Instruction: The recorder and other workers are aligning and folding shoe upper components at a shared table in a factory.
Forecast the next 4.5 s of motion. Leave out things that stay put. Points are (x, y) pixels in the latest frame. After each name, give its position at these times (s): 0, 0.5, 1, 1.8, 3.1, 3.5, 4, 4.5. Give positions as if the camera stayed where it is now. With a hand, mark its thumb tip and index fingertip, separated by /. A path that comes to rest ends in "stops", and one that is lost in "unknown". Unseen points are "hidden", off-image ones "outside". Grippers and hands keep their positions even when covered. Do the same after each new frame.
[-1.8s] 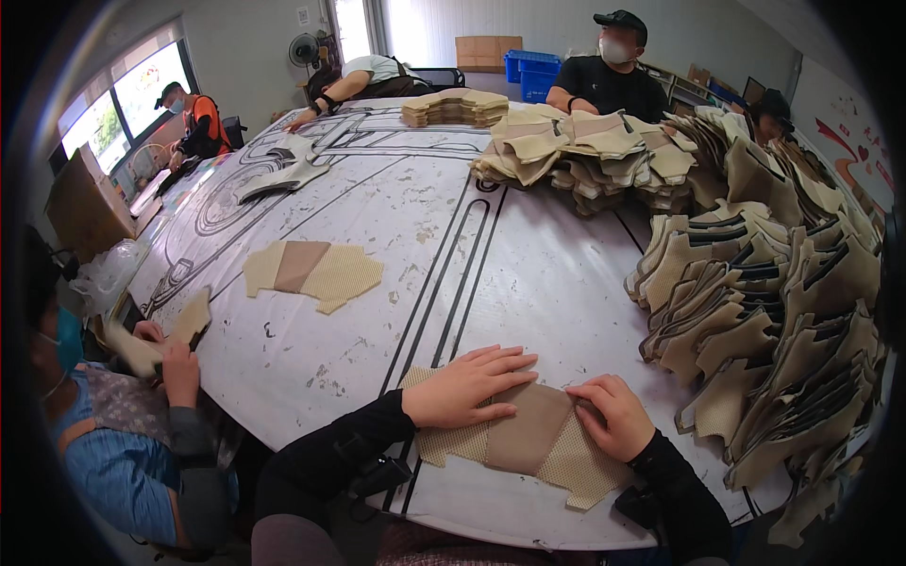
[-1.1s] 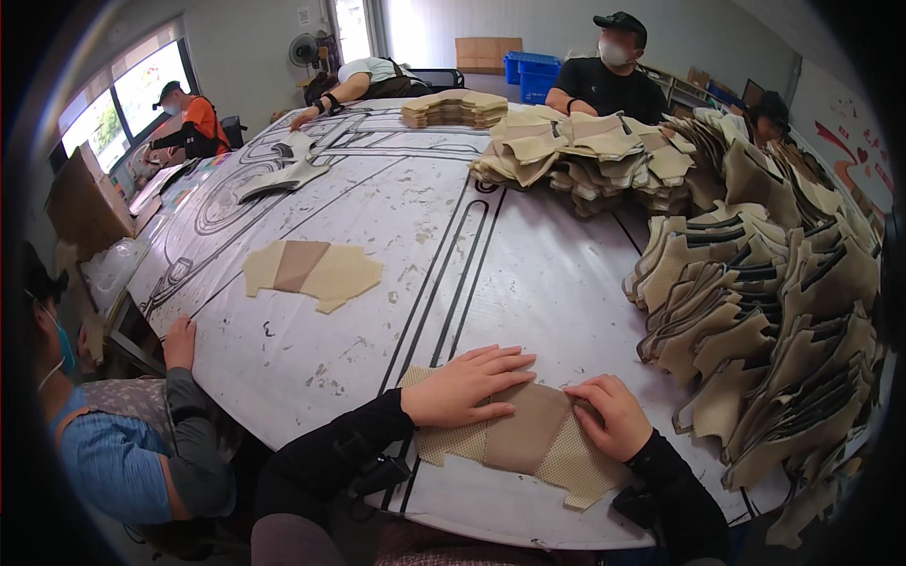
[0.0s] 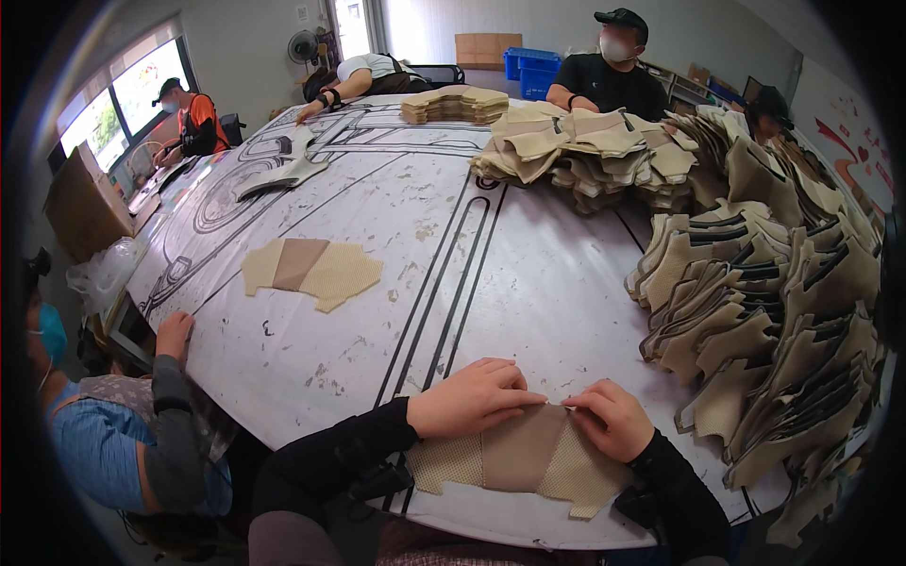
beige mesh shoe upper with tan center panel: (520, 447) (517, 446) (519, 446) (517, 449) (540, 527) (544, 453) stops
white shoe lining with black foam strip: (282, 174) (282, 174) (282, 174) (282, 174) (282, 174) (517, 513) (520, 524) (523, 523)
left hand: (515, 412)/(544, 398) (513, 408)/(538, 399) (516, 410)/(520, 398) (505, 405)/(510, 397) (511, 530)/(532, 505) (506, 425)/(526, 398) (489, 432)/(519, 420) (488, 435)/(515, 421)
right hand: (579, 416)/(566, 402) (575, 415)/(568, 405) (575, 415)/(568, 406) (561, 435)/(563, 410) (584, 526)/(584, 493) (597, 432)/(591, 424) (593, 445)/(587, 442) (594, 440)/(588, 438)

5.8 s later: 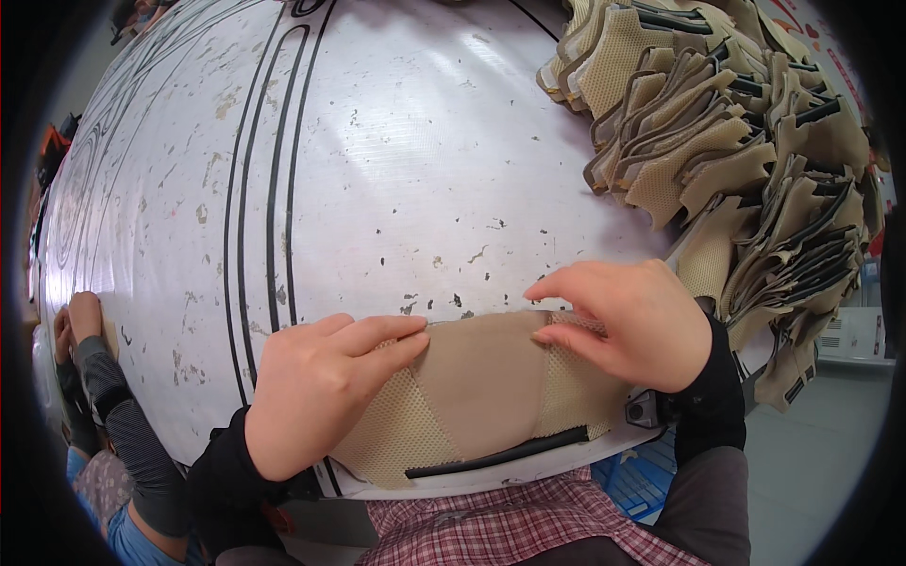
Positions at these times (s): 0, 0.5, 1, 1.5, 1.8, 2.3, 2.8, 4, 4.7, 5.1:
beige mesh shoe upper with tan center panel: (483, 379) (480, 382) (479, 391) (530, 460) (523, 477) (497, 446) (480, 458) (495, 342) (485, 349) (486, 345)
white shoe lining with black foam strip: (495, 454) (492, 457) (494, 460) (551, 430) (547, 447) (475, 409) (499, 491) (459, 421) (445, 429) (444, 430)
left hand: (388, 364)/(415, 340) (386, 364)/(417, 341) (391, 364)/(411, 328) (422, 441)/(437, 434) (415, 459)/(430, 460) (427, 437)/(421, 444) (451, 437)/(441, 462) (450, 310)/(442, 262) (456, 379)/(542, 349) (447, 405)/(498, 341)
right hand: (545, 335)/(548, 307) (546, 344)/(552, 315) (554, 348)/(567, 325) (612, 420)/(642, 411) (611, 430)/(640, 427) (485, 412)/(529, 370) (460, 409)/(495, 380) (446, 485)/(487, 386) (438, 479)/(469, 392) (442, 481)/(471, 399)

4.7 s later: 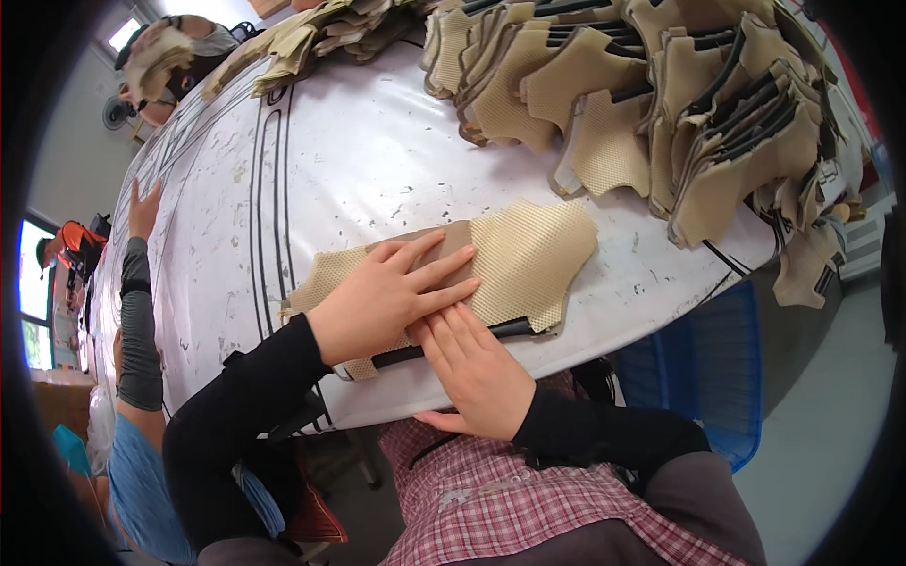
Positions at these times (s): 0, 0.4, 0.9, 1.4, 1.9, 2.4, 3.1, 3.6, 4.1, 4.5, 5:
beige mesh shoe upper with tan center panel: (429, 283) (426, 278) (425, 288) (384, 298) (430, 290) (432, 306) (435, 307) (445, 308) (446, 308) (447, 309) (445, 301)
white shoe lining with black foam strip: (408, 354) (405, 354) (407, 355) (421, 335) (506, 293) (492, 238) (509, 434) (514, 429) stops
left hand: (417, 316)/(475, 274) (410, 336)/(436, 274) (453, 247)/(460, 200) (417, 245)/(434, 217) (409, 204)/(415, 218) (420, 193)/(406, 147) (425, 211)/(434, 155) (434, 293)/(426, 231) (440, 291)/(411, 228) (458, 282)/(437, 211) (390, 272)/(369, 236)
right hand: (420, 413)/(423, 321) (422, 415)/(421, 322) (452, 403)/(446, 327) (508, 270)/(525, 229) (518, 216)/(539, 162) (438, 368)/(442, 278) (452, 314)/(465, 231) (453, 319)/(462, 234) (455, 317)/(460, 231) (460, 312)/(465, 227) (462, 310)/(470, 224)

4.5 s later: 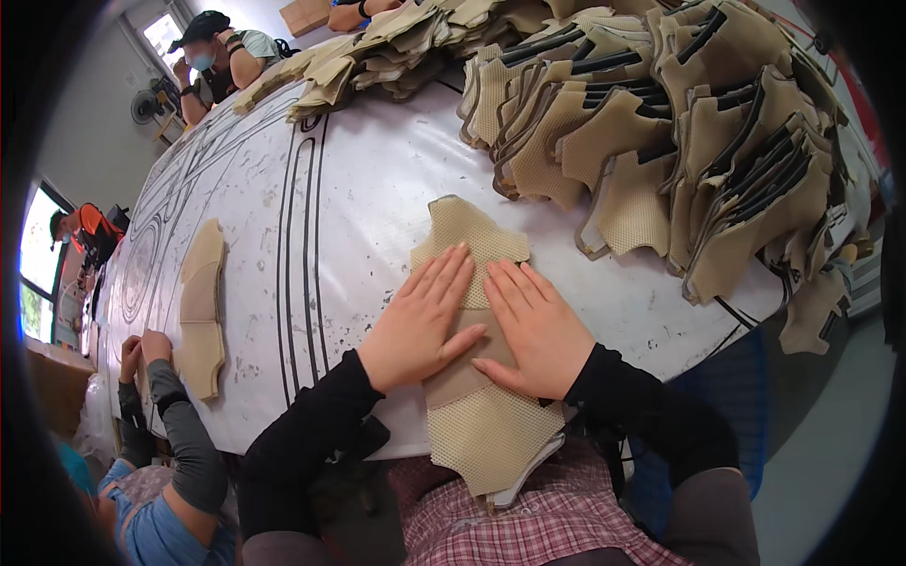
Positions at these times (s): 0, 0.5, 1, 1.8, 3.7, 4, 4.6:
beige mesh shoe upper with tan center panel: (469, 354) (467, 346) (500, 342) (501, 354) (443, 263) (427, 238) (462, 170)
white shoe lining with black foam strip: (527, 474) (525, 472) (566, 359) (556, 369) (488, 198) (480, 187) (534, 158)
left hand: (481, 329)/(465, 259) (415, 314)/(398, 276) (485, 276)/(486, 248) (498, 288)/(501, 263) (400, 226)/(418, 228) (391, 220)/(406, 212) (392, 221)/(439, 239)
right hand: (481, 358)/(491, 277) (483, 356)/(496, 274) (492, 230)/(475, 188) (502, 272)/(500, 263) (459, 228)/(463, 218) (460, 239)/(461, 214) (516, 179)/(498, 170)

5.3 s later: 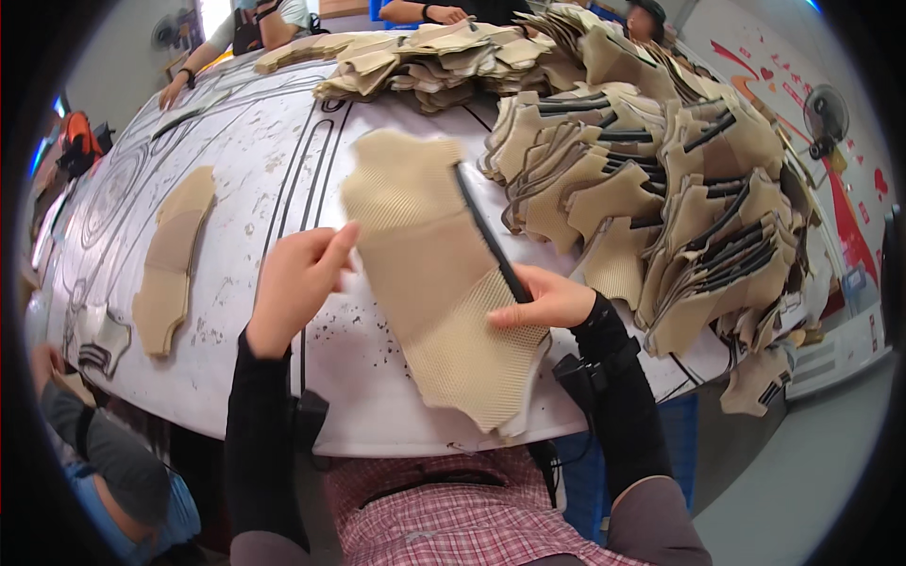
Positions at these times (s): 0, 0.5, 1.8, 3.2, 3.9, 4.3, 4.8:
beige mesh shoe upper with tan center panel: (432, 272) (452, 306) (485, 347) (476, 338) (479, 337) (473, 341) (471, 332)
white shoe lining with black foam strip: (491, 238) (442, 230) (435, 339) (423, 339) (423, 339) (416, 347) (493, 194)
left hand: (357, 233)/(348, 265) (447, 281)/(441, 234) (472, 283)/(481, 243) (468, 270)/(480, 240) (472, 263)/(484, 239) (481, 257)/(490, 235) (454, 233)/(463, 218)
right hand: (487, 311)/(467, 277) (562, 198)/(552, 164) (502, 245)/(505, 229) (501, 251)/(504, 239) (499, 238)/(511, 229) (491, 245)/(502, 220) (520, 241)/(572, 184)

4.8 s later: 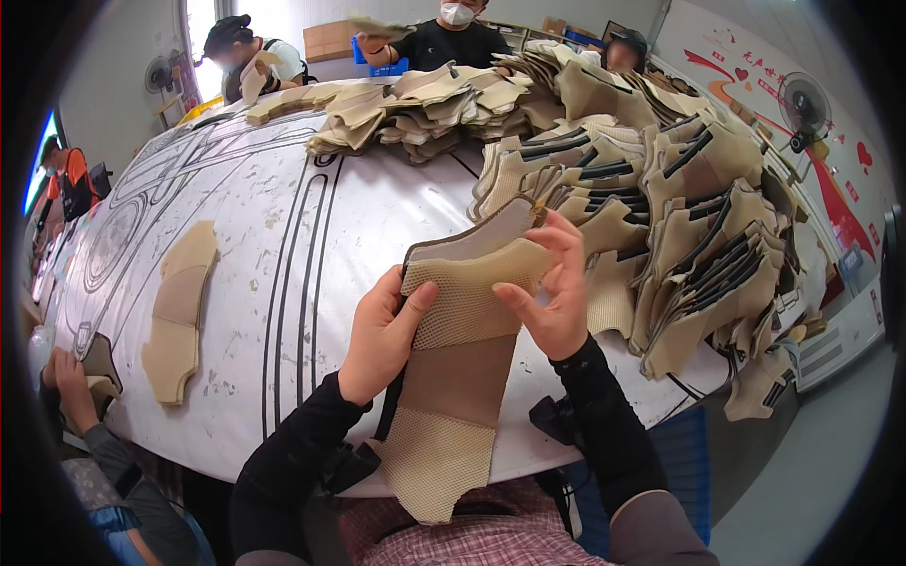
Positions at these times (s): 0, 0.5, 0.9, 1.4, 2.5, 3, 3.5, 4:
beige mesh shoe upper with tan center panel: (459, 379) (466, 386) (445, 381) (425, 377) (416, 357) (416, 347) (416, 344) (406, 341)
white shoe lining with black foam strip: (467, 243) (488, 245) (390, 375) (371, 374) (360, 386) (364, 311) (361, 310) (355, 348)
left hand: (432, 285)/(440, 268) (448, 296)/(448, 277) (436, 281)/(421, 248) (399, 290)/(386, 282) (405, 313)/(398, 271) (418, 350)/(423, 306) (375, 343)/(366, 297) (359, 298)/(339, 256)
right hand: (497, 287)/(543, 224) (492, 282)/(516, 275) (448, 264)/(476, 255) (421, 307)/(433, 246) (440, 376)/(432, 322) (438, 455)/(429, 386) (433, 454)/(425, 384) (430, 455)/(421, 383)

